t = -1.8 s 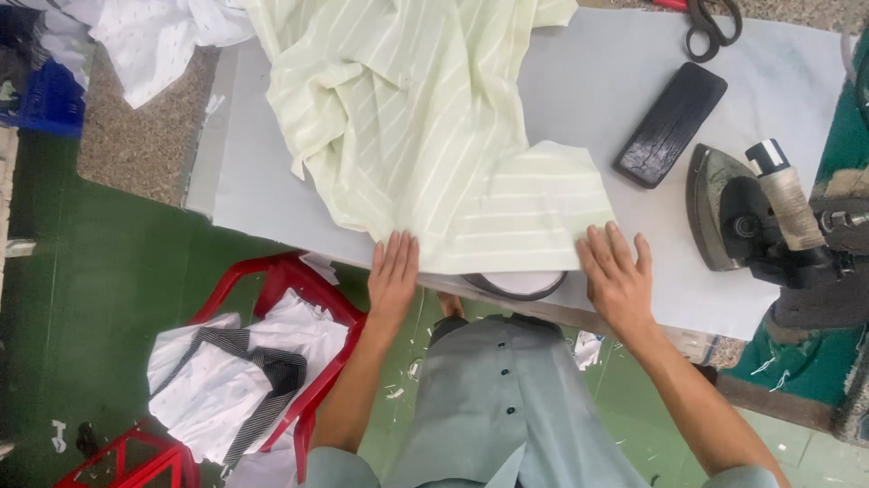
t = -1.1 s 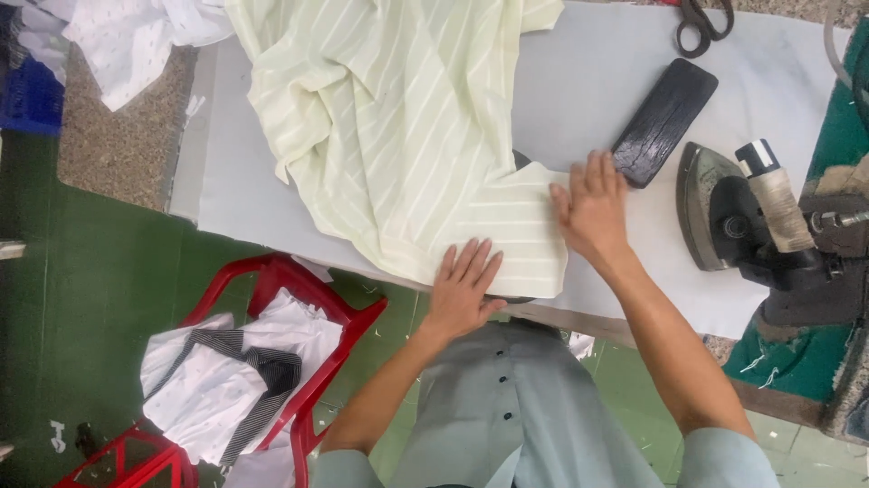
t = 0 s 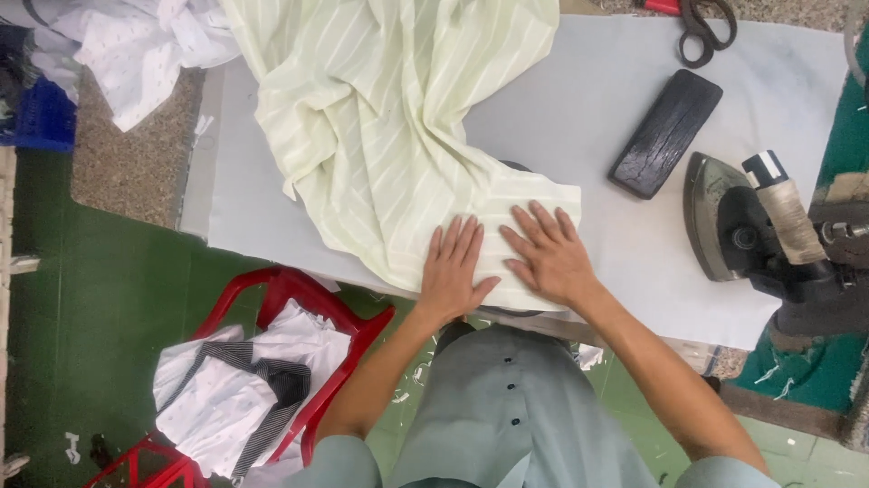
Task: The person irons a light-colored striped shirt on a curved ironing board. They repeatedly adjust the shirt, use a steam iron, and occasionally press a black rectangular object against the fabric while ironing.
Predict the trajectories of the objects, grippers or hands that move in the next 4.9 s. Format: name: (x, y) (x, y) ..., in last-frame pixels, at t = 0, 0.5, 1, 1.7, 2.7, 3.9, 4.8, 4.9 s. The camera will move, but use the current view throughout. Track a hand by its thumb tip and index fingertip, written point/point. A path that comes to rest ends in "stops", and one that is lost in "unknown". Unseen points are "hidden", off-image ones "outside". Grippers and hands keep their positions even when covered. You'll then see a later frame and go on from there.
pale green striped shirt: (401, 146) (400, 151) (408, 163) (408, 163) (408, 163) (408, 163) (399, 130) (397, 126)
steam iron: (754, 228) (747, 224) (739, 268) (540, 244) (518, 258) (732, 244) (746, 224) (746, 224)
black rectangular block: (665, 133) (665, 133) (654, 130) (525, 312) (531, 312) (647, 144) (666, 126) (666, 126)
left hand: (502, 275)/(484, 226) (609, 204)/(601, 182) (650, 175)/(640, 122) (542, 340)/(524, 313) (544, 341)/(527, 317) (646, 180)/(653, 134) (331, 229)/(352, 236) (360, 243)/(361, 241)
right hand: (503, 263)/(499, 228) (746, 202)/(794, 175) (742, 259)/(762, 230) (512, 254)/(512, 218) (489, 269)/(500, 246) (724, 235)/(754, 207) (572, 290)/(592, 275) (572, 299)/(587, 284)

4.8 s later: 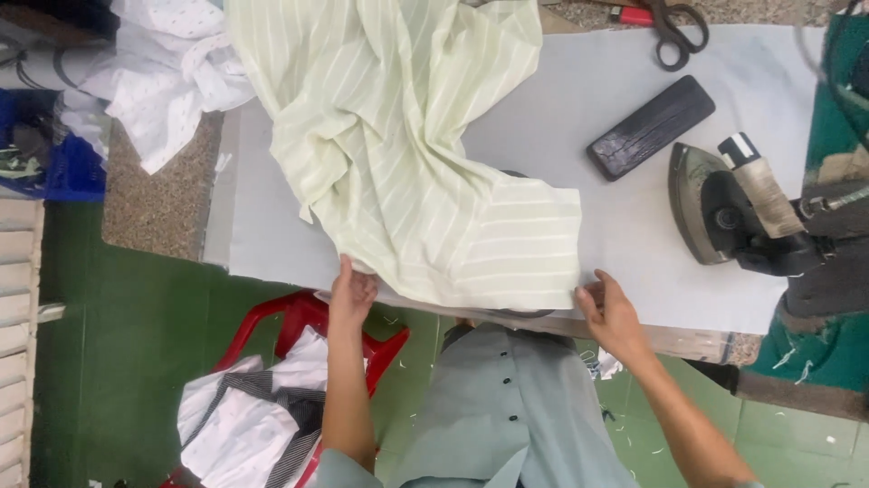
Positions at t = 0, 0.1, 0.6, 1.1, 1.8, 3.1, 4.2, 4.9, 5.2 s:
pale green striped shirt: (401, 156) (398, 153) (365, 144) (166, 136) (256, 94) (306, 206) (334, 183) (325, 192) (336, 184)
oval white pressing pad with black rim: (516, 313) (516, 313) (520, 250) (515, 216) (469, 260) (500, 285) stops
left hand: (344, 251)/(363, 257) (371, 261)/(372, 260) (165, 245)/(160, 207) outside (69, 78)/outside (219, 98)/(208, 97) (359, 286)/(406, 289) (483, 269)/(438, 242) (482, 275)/(439, 247)
right hand: (577, 291)/(595, 275) (577, 299)/(591, 285) (544, 301)/(565, 290) (559, 257)/(566, 240) (506, 298)/(540, 301) (513, 257)/(513, 256) (462, 322)/(454, 282) (498, 250)/(497, 218) (691, 225)/(749, 179)

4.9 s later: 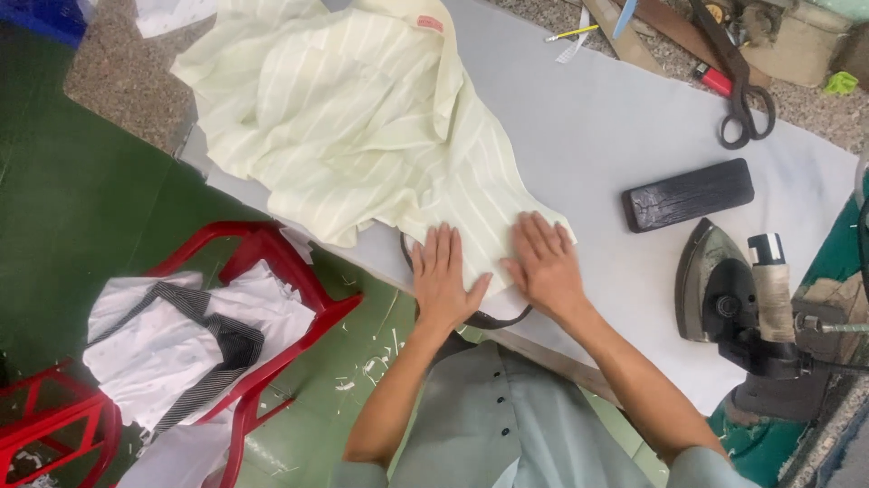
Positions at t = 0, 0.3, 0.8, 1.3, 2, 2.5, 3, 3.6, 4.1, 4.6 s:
steam iron: (736, 298) (733, 289) (735, 296) (512, 249) (494, 304) (520, 244) (649, 293) stops
left hand: (488, 274)/(456, 231) (486, 279)/(454, 236) (477, 273)/(451, 237) (489, 289)/(453, 236) (403, 305)/(368, 269) (512, 291)/(476, 246) (460, 291)/(438, 251) (414, 215)/(407, 211) (454, 297)/(442, 257) (584, 326)/(574, 281)
right hand: (512, 260)/(523, 228) (708, 304)/(781, 282) (753, 276)/(762, 279) (491, 232)/(519, 223) (456, 308)/(485, 299) (502, 226)/(535, 226) (647, 264)/(678, 269) (467, 315)/(488, 270) (467, 299)/(480, 258) (638, 283)/(663, 265)

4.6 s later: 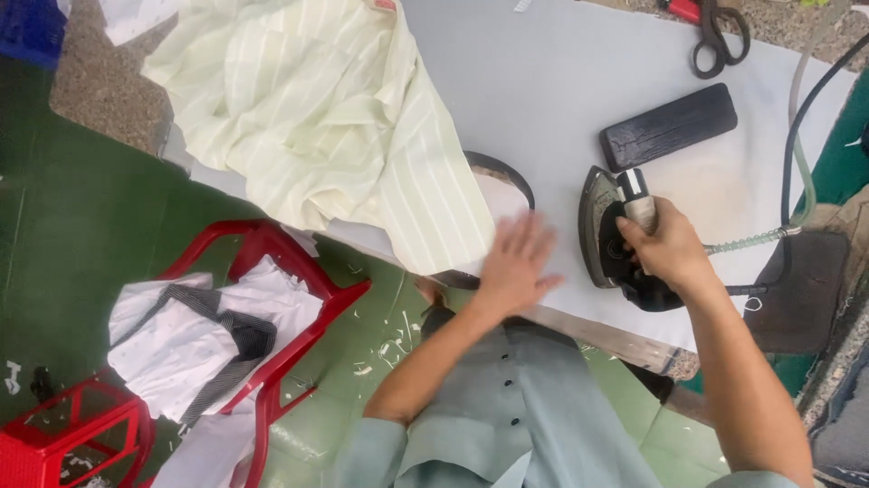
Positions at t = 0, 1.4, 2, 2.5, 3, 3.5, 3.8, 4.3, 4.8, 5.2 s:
pale green striped shirt: (319, 122) (335, 153) (320, 113) (310, 107) (250, 145) (244, 138) (220, 163) (190, 203) (206, 174) (348, 175)
steam iron: (627, 240) (513, 222) (614, 236) (628, 233) stops
oval white pressing pad with black rim: (489, 206) (489, 206) (489, 206) (478, 211) (458, 214) (473, 183) (479, 175) stops
left hand: (562, 275)/(548, 231) (470, 273)/(423, 240) (390, 223)/(360, 201) (414, 44)/(371, 41) (78, 202)/(123, 139) (35, 188)/(99, 127) (81, 204)/(128, 155) (155, 171)/(180, 148) (103, 137)/(118, 141) (340, 85)/(307, 71)
right hand: (611, 225)/(639, 205) (502, 194)/(531, 200) (601, 214)/(634, 211) (489, 213)/(510, 190) (441, 283)/(455, 246) (347, 294)/(396, 210) (328, 270)/(353, 226) (396, 342)/(400, 340) (390, 278)/(397, 283) (505, 285)/(503, 282)

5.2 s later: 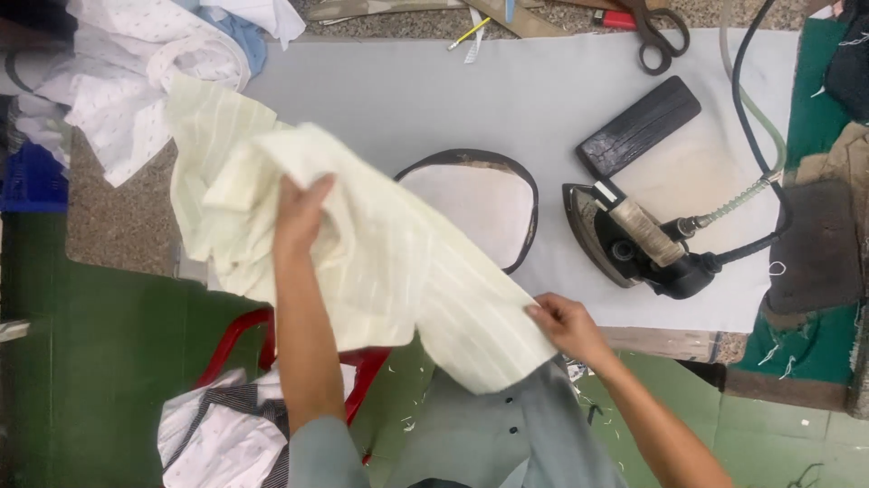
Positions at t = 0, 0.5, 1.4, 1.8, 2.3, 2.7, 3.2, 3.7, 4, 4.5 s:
pale green striped shirt: (353, 251) (332, 221) (339, 230) (329, 233) (321, 223) (321, 221) (328, 219) (331, 225) (345, 223) (345, 223)
steam iron: (634, 240) (634, 240) (623, 234) (489, 222) (461, 205) (460, 201) (470, 199) (506, 228) (630, 276) (676, 222)
black rectangular block: (638, 127) (638, 127) (638, 127) (638, 127) (638, 127) (638, 127) (638, 127) (638, 127) (638, 127) (601, 132)
left hand: (326, 175)/(294, 169) (371, 148)/(357, 135) (525, 317)/(518, 281) (448, 251)/(415, 221) (457, 253)/(415, 226) (457, 253)/(415, 225) (457, 254)/(415, 225) (452, 256)/(415, 226) (549, 180)/(526, 148) (579, 169)/(577, 123)
right hand: (528, 316)/(525, 313) (539, 317)/(536, 319) (606, 220)/(624, 190) (460, 217)/(485, 203) (423, 182)/(445, 180) (421, 182)/(445, 178) (426, 187)/(450, 182) (475, 220)/(499, 214) (617, 254)/(642, 239) (679, 201)/(720, 185)

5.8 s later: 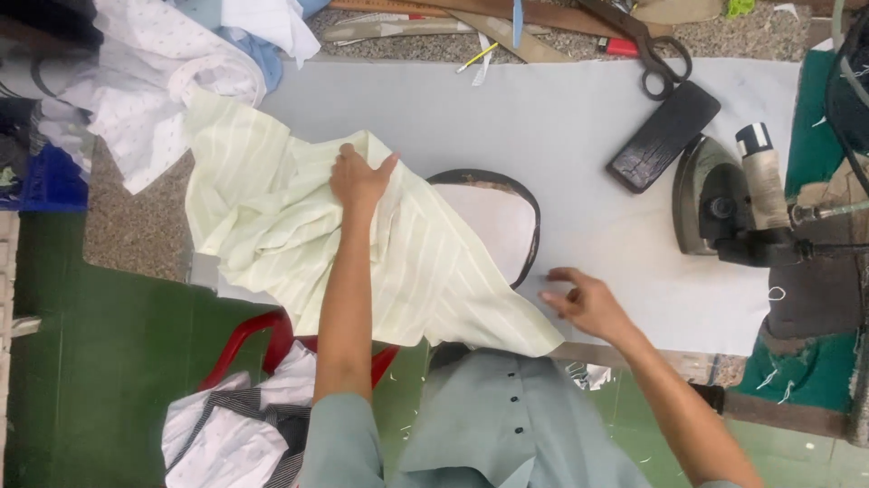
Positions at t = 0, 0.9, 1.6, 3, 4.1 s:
pale green striped shirt: (333, 237) (255, 254) (432, 244) (169, 97) (302, 174)
left hand: (396, 156)/(353, 151) (251, 236)/(233, 247) (258, 233)/(269, 247) outside (384, 251)/(385, 233)
right hand: (546, 295)/(553, 272) (456, 260)/(475, 224) (566, 272)/(548, 249) (494, 41)/(464, 32) (515, 200)/(520, 225)

